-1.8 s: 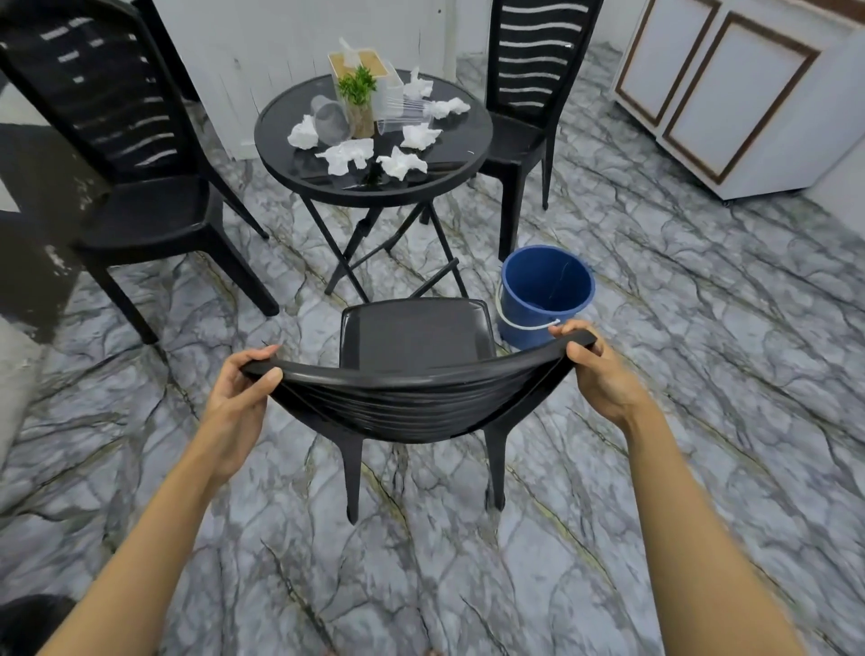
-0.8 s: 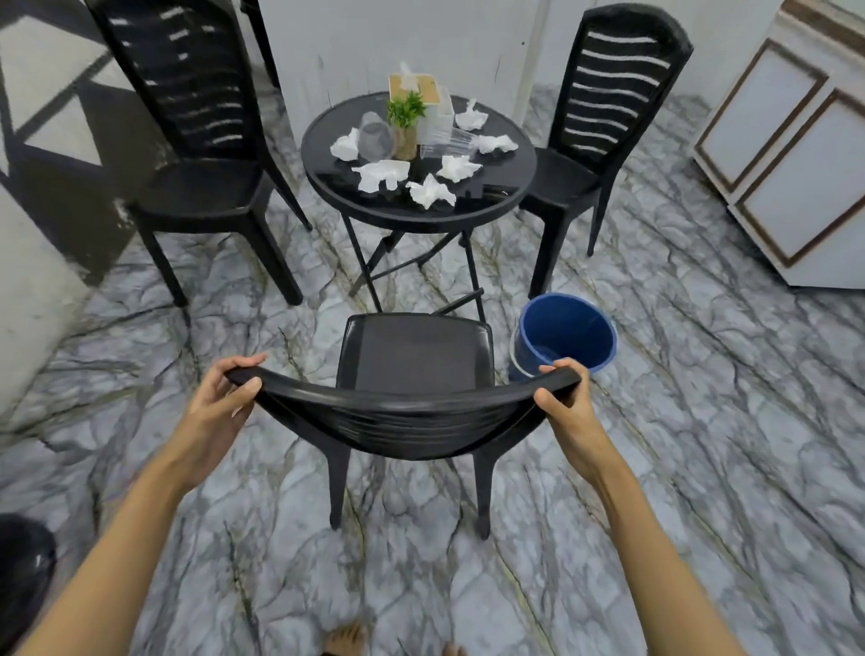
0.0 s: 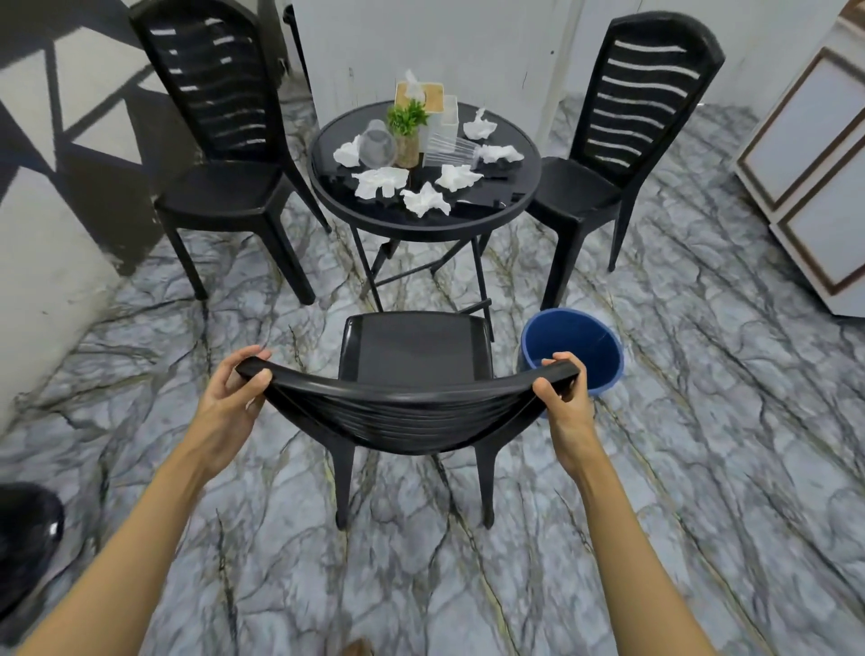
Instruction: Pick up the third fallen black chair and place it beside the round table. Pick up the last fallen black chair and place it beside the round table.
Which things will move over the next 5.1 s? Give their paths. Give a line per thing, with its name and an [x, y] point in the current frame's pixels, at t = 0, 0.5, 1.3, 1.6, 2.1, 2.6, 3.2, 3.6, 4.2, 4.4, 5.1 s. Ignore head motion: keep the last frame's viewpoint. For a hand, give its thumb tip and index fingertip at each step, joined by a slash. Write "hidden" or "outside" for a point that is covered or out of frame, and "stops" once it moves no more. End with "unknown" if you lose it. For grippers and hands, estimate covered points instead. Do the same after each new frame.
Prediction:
black plastic chair: [414, 399] [414, 398] [457, 369] stops
black plastic chair: [604, 165] [604, 165] [604, 165] [604, 165] [604, 165] [604, 165] [604, 165] [604, 165] [604, 165] [593, 155] [583, 171]
left hand: [276, 367]/[266, 351] [270, 378]/[276, 361] [762, 356]/[734, 341] [849, 329]/[811, 316] [850, 221]/[820, 213] [846, 145]/[817, 145] [790, 81]/[766, 84] [737, 46]/[714, 52] [725, 11]/[715, 20] [730, 15]/[723, 26] [712, 36]/[708, 45]
right hand: [534, 382]/[547, 352] [523, 379]/[541, 358] [803, 377]/[815, 374] outside outside outside [816, 73]/[804, 82] [751, 41]/[737, 49] [702, 10]/[683, 22] outside/[671, 1] [657, 1]/[631, 21]

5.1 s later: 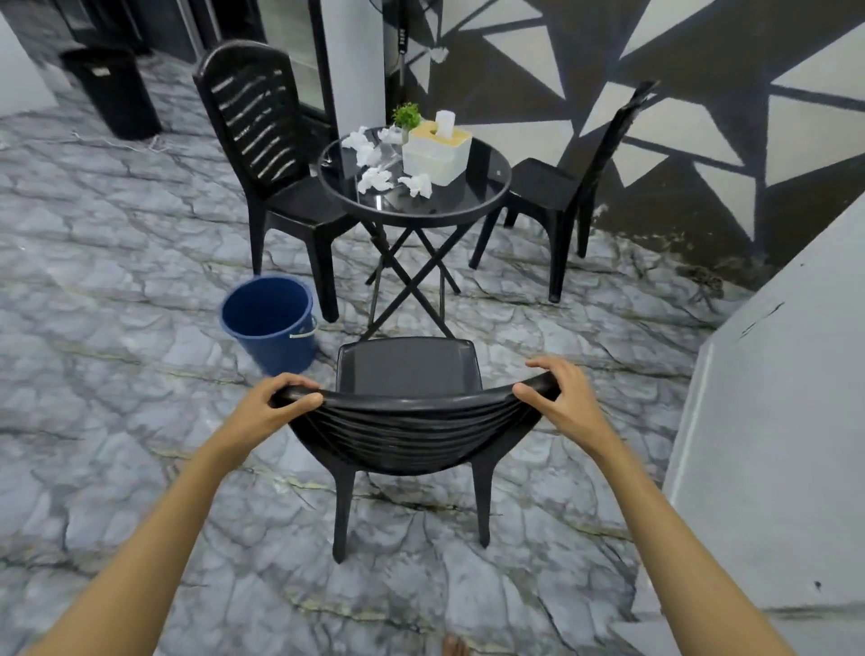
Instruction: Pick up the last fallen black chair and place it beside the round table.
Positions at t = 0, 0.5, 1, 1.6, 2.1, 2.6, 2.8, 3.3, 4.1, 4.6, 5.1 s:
black plastic chair: [412, 413] [417, 409] [421, 391] [410, 365] [425, 355] [418, 347] [419, 350] [416, 350] [411, 333] stops
left hand: [326, 395]/[322, 390] [334, 387]/[325, 373] [356, 342]/[346, 321] [329, 262]/[318, 254] [358, 267]/[350, 253] [340, 253]/[337, 236] [341, 255]/[339, 240] [337, 259]/[333, 244] [487, 225]/[482, 224] [652, 287]/[635, 284] [688, 233]/[668, 235]
right hand: [517, 383]/[519, 366] [544, 363]/[546, 356] [551, 324]/[557, 321] [501, 282]/[512, 288] [526, 249]/[533, 260] [508, 253]/[517, 261] [509, 253]/[518, 261] [500, 251]/[512, 260] [560, 255]/[570, 260] [692, 301]/[700, 314] [712, 247]/[716, 259]

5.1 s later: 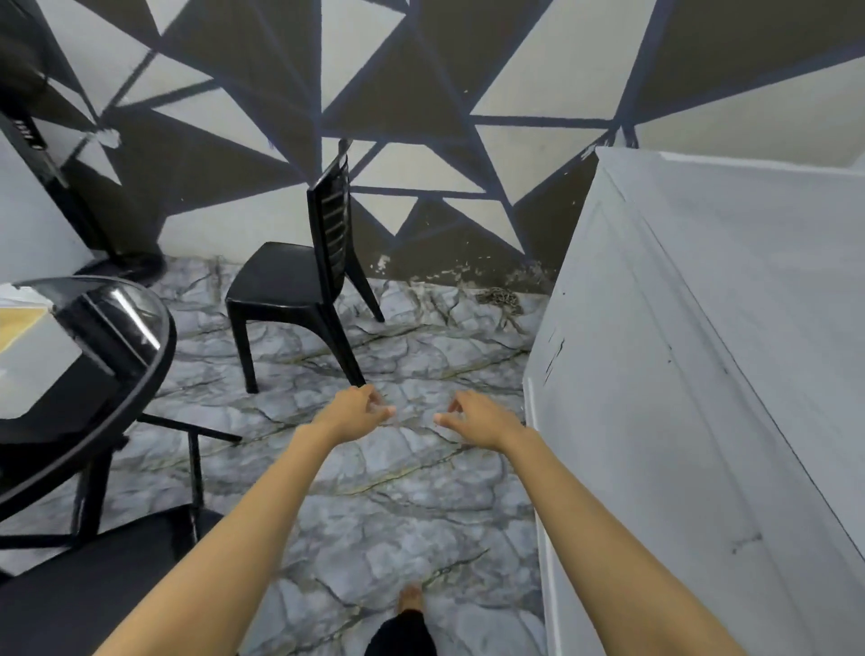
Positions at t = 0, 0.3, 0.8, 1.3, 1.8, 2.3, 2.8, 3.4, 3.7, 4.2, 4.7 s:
black plastic chair: [304, 271] [304, 271] [304, 271] [304, 271] [304, 271] [303, 272] [311, 274] [311, 302] [297, 318] [280, 327] [275, 341]
left hand: [395, 406]/[378, 405] [393, 312]/[377, 317] [410, 224]/[395, 231] [386, 172]/[370, 179] [357, 149]/[344, 153] [323, 168]/[319, 178] [347, 157]/[333, 179] [389, 184]/[376, 195] [381, 191]/[374, 203] [333, 202]/[328, 214] [319, 205]/[309, 215]
right hand: [434, 415]/[452, 412] [423, 314]/[438, 318] [426, 223]/[432, 229] [393, 166]/[390, 174] [358, 130]/[351, 134] [352, 137]/[342, 141] [358, 136]/[343, 144] [355, 132]/[329, 148] [320, 143]/[298, 147] [294, 149]/[266, 159] [281, 174]/[267, 173]

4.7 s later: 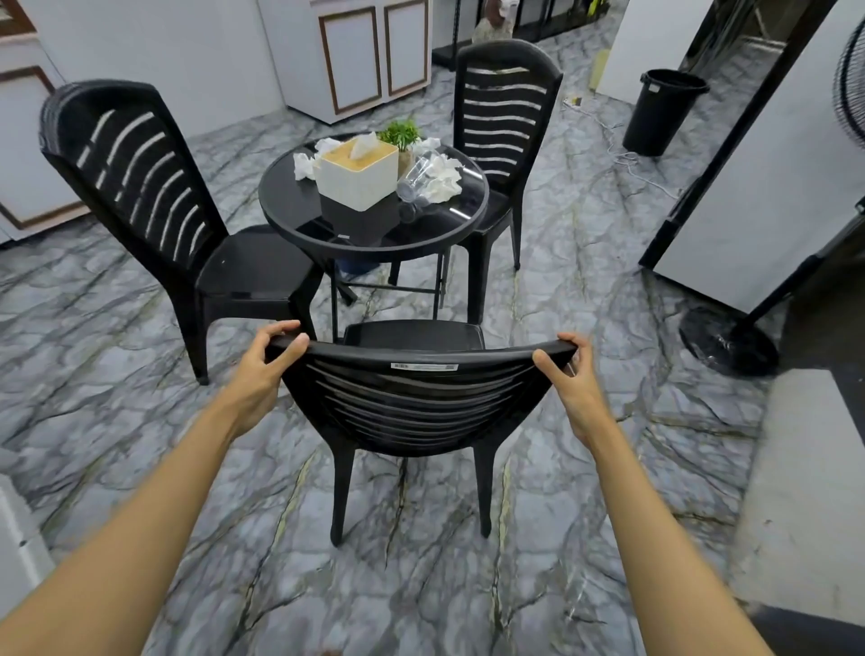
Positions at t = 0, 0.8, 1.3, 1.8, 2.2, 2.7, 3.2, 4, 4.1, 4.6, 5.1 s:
black plastic chair: [416, 392] [401, 368] [426, 354] [435, 351] [400, 295] stops
left hand: [306, 335]/[308, 324] [276, 306]/[276, 300] [326, 303]/[323, 296] [343, 302]/[338, 296] [322, 305]/[301, 295] [55, 347]/[37, 352] outside outside outside [43, 79]/[51, 89] [154, 53]/[164, 64]
right hand: [535, 354]/[553, 336] [490, 318]/[512, 303] [528, 294]/[541, 282] [538, 292]/[548, 279] [463, 251]/[471, 244] [104, 318]/[141, 303] outside outside outside [65, 86]/[94, 99] [170, 57]/[192, 73]

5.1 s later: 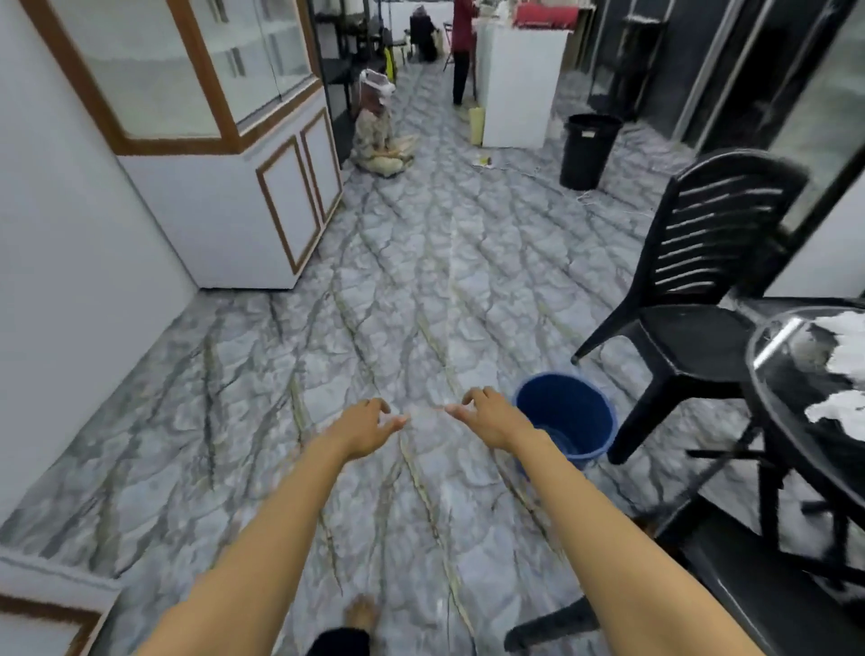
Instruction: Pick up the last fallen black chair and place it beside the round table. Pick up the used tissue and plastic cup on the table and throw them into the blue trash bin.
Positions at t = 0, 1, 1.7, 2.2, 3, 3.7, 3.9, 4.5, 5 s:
crumpled white tissue: outside outside outside [677, 405] [563, 445] [559, 453] stops
crumpled white tissue: [838, 410] [838, 410] [831, 434] [653, 360] [556, 417] [559, 426] stops
crumpled white tissue: [849, 358] [849, 358] [849, 358] [849, 358] [849, 358] [849, 358] [849, 358] [860, 366] [737, 303]
clear plastic cup: hidden outside outside outside outside outside outside outside [785, 344]
left hand: [407, 413]/[385, 412] [755, 370]/[757, 365] [824, 406]/[837, 417] [661, 330]/[663, 332] [577, 387]/[575, 384] [788, 290]/[794, 287] [831, 316]/[832, 315] [847, 372]/outside [728, 311]/[737, 310]
right hand: [448, 404]/[465, 400] outside outside [681, 360]/[692, 365] [576, 403]/[584, 411] [838, 314]/[850, 344] outside outside [756, 318]/[796, 343]

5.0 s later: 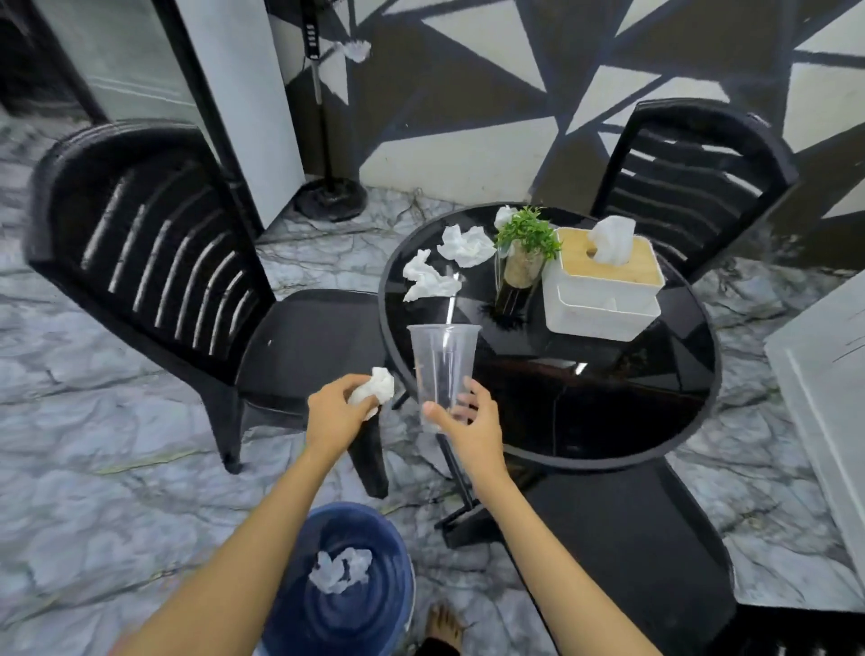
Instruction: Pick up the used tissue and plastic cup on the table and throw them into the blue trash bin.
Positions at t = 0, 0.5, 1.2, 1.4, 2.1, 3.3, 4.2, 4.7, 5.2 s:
crumpled white tissue: [374, 390] [287, 589] [294, 635] [294, 635] hidden hidden hidden hidden hidden
crumpled white tissue: [428, 279] [428, 279] [428, 279] [428, 279] [433, 271] [329, 370] [302, 642] outside hidden
crumpled white tissue: [466, 245] [466, 245] [466, 245] [466, 245] [466, 245] [372, 319] [333, 598] [312, 638] hidden
clear plastic cup: [443, 372] [357, 567] [361, 593] [361, 593] [361, 593] [361, 593] [361, 593] [361, 593] hidden
left hand: [374, 399]/[372, 382] [299, 594]/[287, 582] [314, 553]/[297, 535] [340, 476]/[327, 452] [433, 275]/[414, 256] [332, 381]/[329, 365] [300, 609]/[285, 591] [332, 441]/[320, 417] [457, 236]/[447, 229]
right hand: [425, 402]/[462, 376] [341, 602]/[368, 572] [338, 563]/[350, 555] [349, 484]/[356, 480] [464, 252]/[474, 260] [382, 332]/[375, 317] [338, 597]/[344, 581] [349, 430]/[358, 421] [556, 199]/[562, 199]

